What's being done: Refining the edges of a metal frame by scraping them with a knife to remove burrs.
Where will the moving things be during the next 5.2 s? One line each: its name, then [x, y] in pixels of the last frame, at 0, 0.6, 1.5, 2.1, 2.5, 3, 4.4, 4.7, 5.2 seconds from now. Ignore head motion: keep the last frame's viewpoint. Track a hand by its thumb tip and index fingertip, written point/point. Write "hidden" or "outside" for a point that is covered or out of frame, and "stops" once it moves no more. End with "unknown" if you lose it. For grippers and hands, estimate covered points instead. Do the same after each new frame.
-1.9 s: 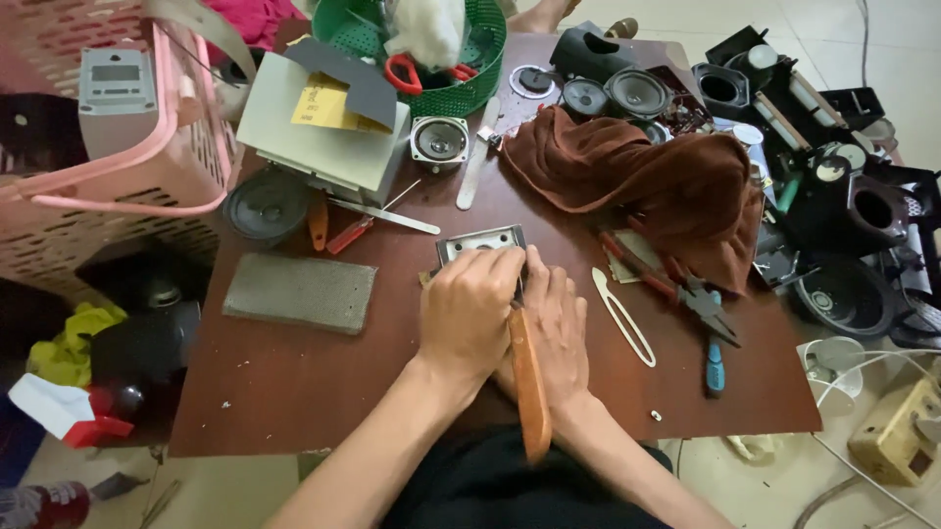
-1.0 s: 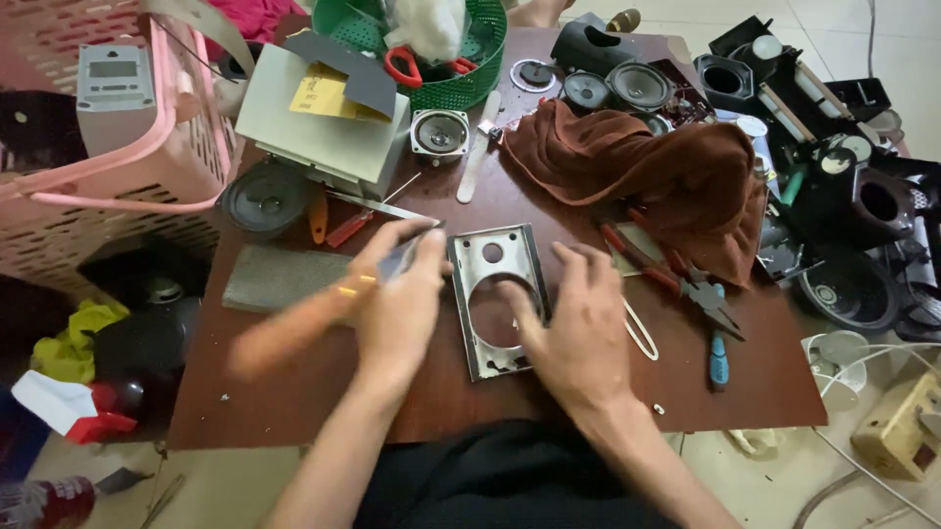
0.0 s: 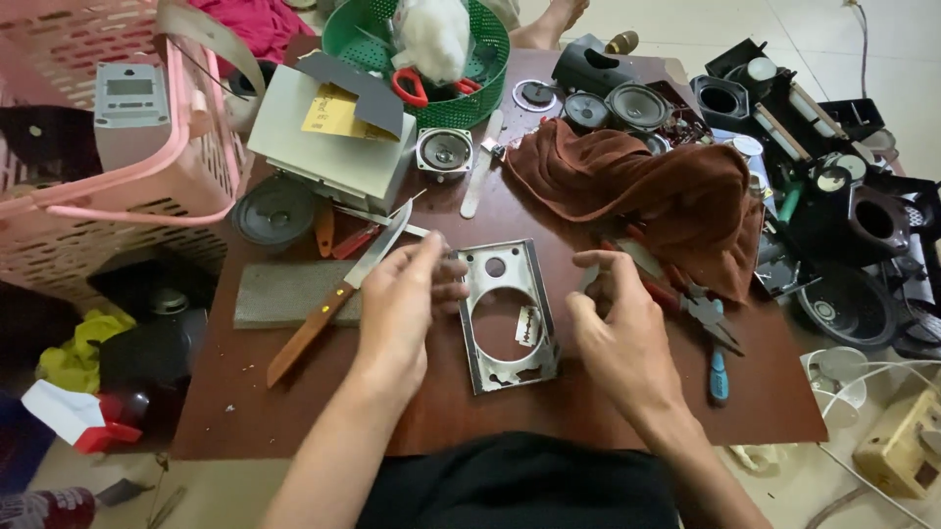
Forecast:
rectangular metal frame with round holes: [506, 316] [506, 316] [506, 316] [489, 285] stops
flat silver metal tweezers: [379, 220] [422, 232] [490, 265] [514, 310] [528, 325] [529, 325] [531, 324] [533, 323] hidden
left hand: [437, 232]/[447, 252] [408, 242]/[415, 227] [523, 278]/[522, 271] [535, 284]/[525, 289] [530, 283]/[526, 287] [531, 283]/[522, 286] [532, 284]/[524, 284] stops
right hand: [582, 307]/[578, 265] [593, 310]/[602, 265] [525, 297]/[524, 279] [523, 304]/[538, 248] [516, 307]/[520, 262] [520, 307]/[522, 259] [512, 309]/[519, 268] [514, 304]/[519, 272] [518, 308]/[518, 297]

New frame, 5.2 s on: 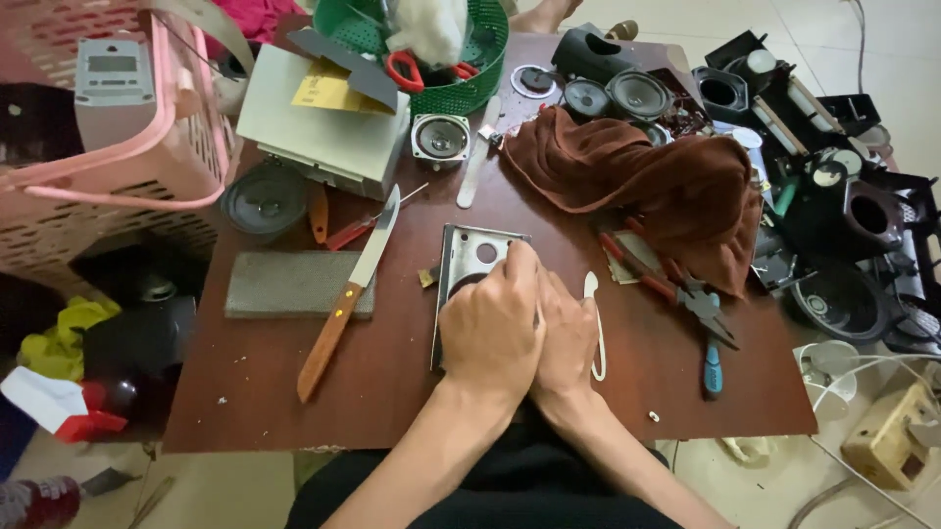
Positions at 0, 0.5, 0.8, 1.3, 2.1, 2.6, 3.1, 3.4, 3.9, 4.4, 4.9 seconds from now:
rectangular metal frame with round holes: [481, 276] [479, 261] [480, 261] [482, 258] stops
right hand: [514, 303]/[515, 292] [509, 303]/[513, 307] [502, 296]/[516, 291] [506, 298]/[518, 273] [499, 299]/[517, 272] [506, 296]/[521, 265] [507, 294]/[519, 261] [507, 294]/[516, 280] [509, 295]/[508, 279] [504, 294]/[512, 280] [501, 294]/[522, 260]

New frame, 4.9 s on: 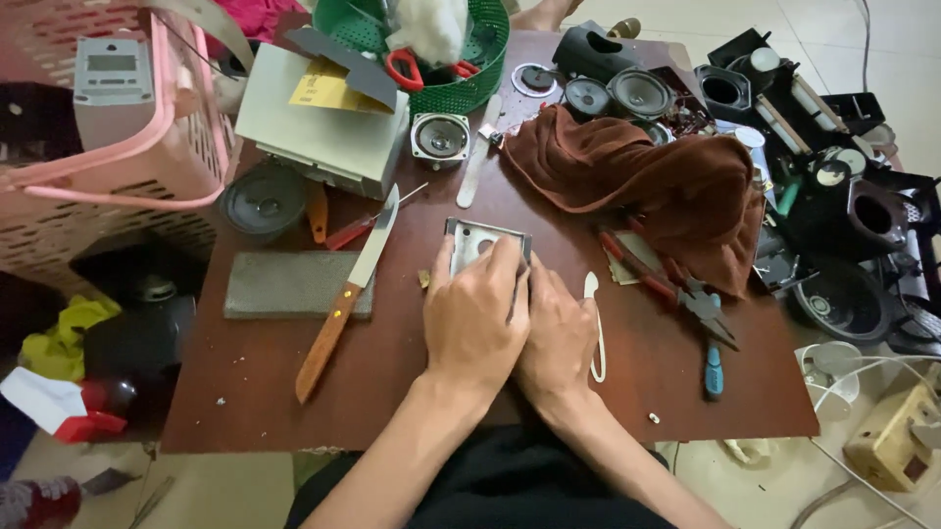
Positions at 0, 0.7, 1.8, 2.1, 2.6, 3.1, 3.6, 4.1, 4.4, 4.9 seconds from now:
rectangular metal frame with round holes: [482, 253] [485, 253] [485, 247] [487, 244] [485, 297] [491, 299] [481, 310] [490, 312] stops
flat silver metal tweezers: [515, 297] [503, 302] [509, 304] [507, 302] [472, 289] [446, 275] [404, 217] [420, 200] stops
small folded piece of sandpaper: [423, 278] [423, 278] [423, 278] [423, 278] [423, 278] [423, 278] [423, 278] [438, 268] [443, 269] [436, 269]
left hand: [529, 274]/[517, 271] [523, 283]/[514, 280] [525, 279]/[518, 280] [526, 283]/[518, 280] [497, 268]/[486, 271] [480, 251]/[472, 258] [454, 201]/[406, 203] [441, 279]/[445, 257] [441, 284]/[441, 259] [434, 277]/[429, 271]
right hand: [502, 294]/[522, 259] [514, 290]/[524, 249] [512, 290]/[524, 250] [511, 291]/[526, 246] [500, 294]/[536, 237] [500, 289]/[541, 233] [513, 297]/[558, 268] [515, 308]/[548, 251] [514, 307]/[547, 252] [508, 305]/[544, 252]

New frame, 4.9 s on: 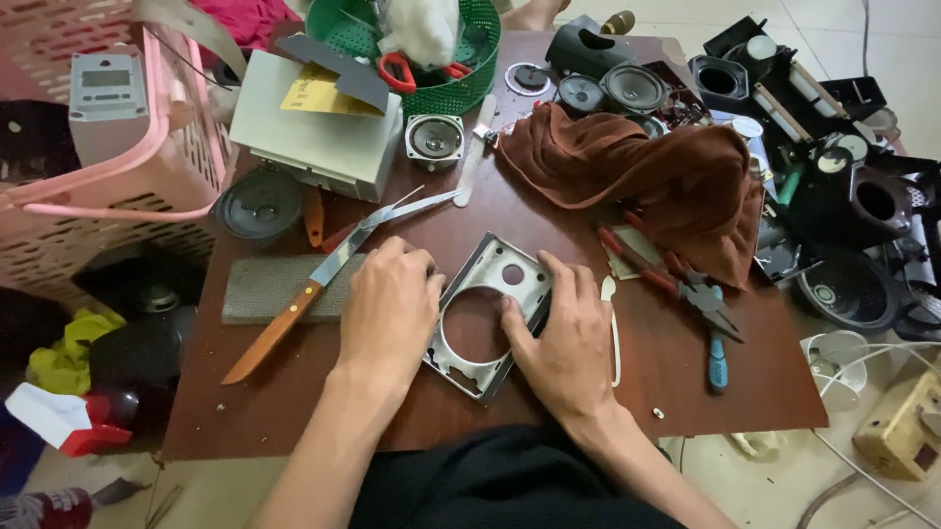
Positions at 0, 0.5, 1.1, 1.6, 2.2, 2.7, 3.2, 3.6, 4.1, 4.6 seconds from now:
rectangular metal frame with round holes: [487, 319] [499, 306] [506, 305] [511, 306] [514, 305] [514, 305] [512, 302] [511, 298] [505, 304] [505, 306]
small folded piece of sandpaper: [432, 273] [486, 277] [496, 279] [500, 279] [504, 276] [505, 277] [502, 276] [498, 268] [517, 268] [517, 271]
left hand: [433, 281]/[428, 276] [495, 273]/[495, 261] [517, 279]/[512, 268] [520, 278]/[520, 268] [527, 276]/[523, 269] [528, 276]/[524, 268] [525, 273]/[521, 267] [519, 260]/[522, 256] [527, 277]/[526, 261] [520, 284]/[527, 266]
right hand: [506, 306]/[541, 252] [507, 300]/[536, 248] [510, 303]/[535, 249] [516, 301]/[540, 248] [517, 304]/[542, 248] [516, 306]/[542, 249] [515, 305]/[540, 247] [528, 303]/[542, 242] [525, 288]/[525, 269] [525, 286]/[525, 263]

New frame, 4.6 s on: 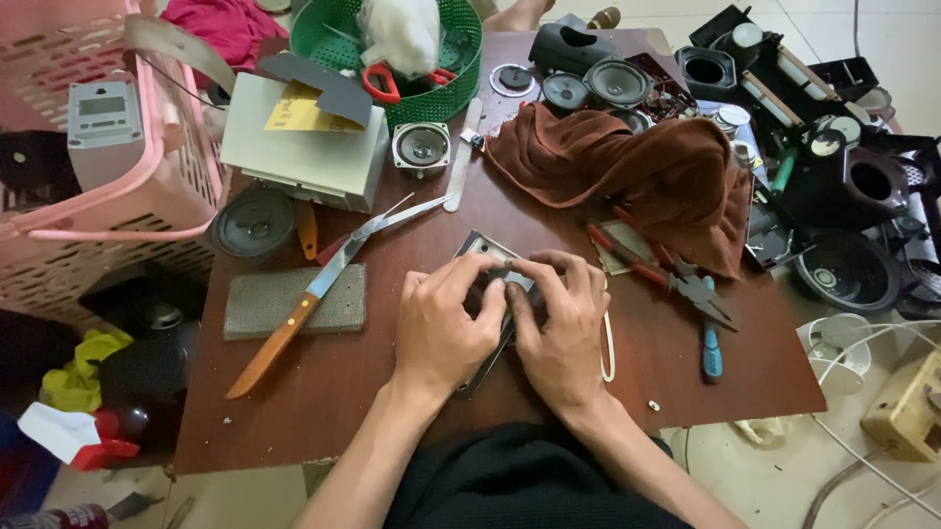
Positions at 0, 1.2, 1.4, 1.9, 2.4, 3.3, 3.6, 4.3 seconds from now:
left hand: [502, 286]/[508, 268] [507, 289]/[520, 267] [506, 287]/[519, 269] [508, 288]/[525, 258] [507, 291]/[522, 272] [513, 294]/[523, 272] [513, 293]/[524, 264] [511, 293]/[517, 282]
right hand: [508, 288]/[507, 265] [516, 285]/[518, 277] stops

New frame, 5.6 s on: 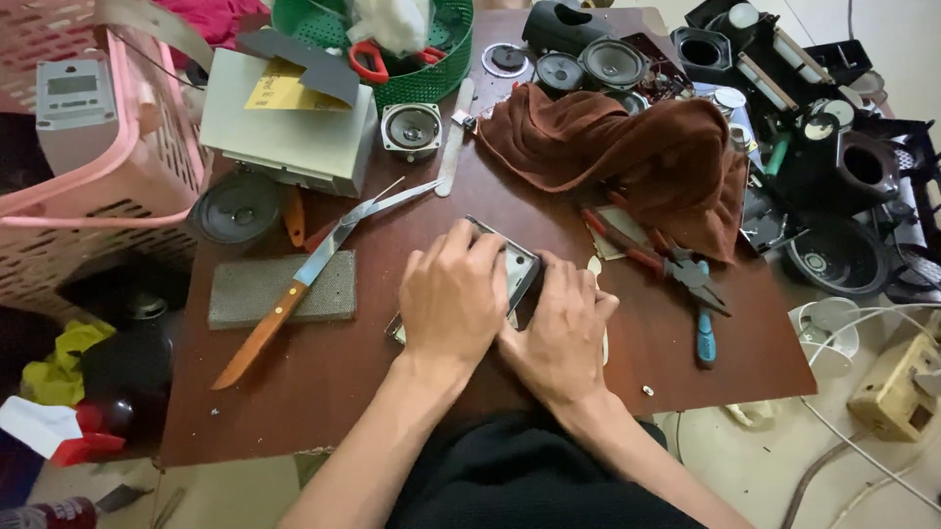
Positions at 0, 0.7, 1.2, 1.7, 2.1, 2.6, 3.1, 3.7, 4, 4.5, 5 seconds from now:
rectangular metal frame with round holes: [500, 287] [460, 295] [496, 286] [491, 288] [460, 292] [459, 292] [463, 291] [470, 295] [480, 315] [487, 314] [492, 315]
left hand: [501, 258]/[503, 247] [507, 266]/[511, 267] [495, 247]/[491, 236] [500, 252]/[497, 245] [517, 266]/[522, 264] [518, 267]/[522, 265] [512, 279]/[519, 276] [517, 268]/[523, 267] [494, 269]/[507, 264] [489, 252]/[504, 249] [489, 254]/[497, 249]
right hand: [504, 316]/[539, 252] [507, 303]/[536, 258] [491, 302]/[537, 259] [495, 305]/[535, 256] [511, 309]/[535, 256] [517, 304]/[536, 257] [502, 301]/[531, 260] [503, 301]/[528, 253] [493, 302]/[513, 238] [499, 298]/[518, 251] [499, 295]/[515, 249]

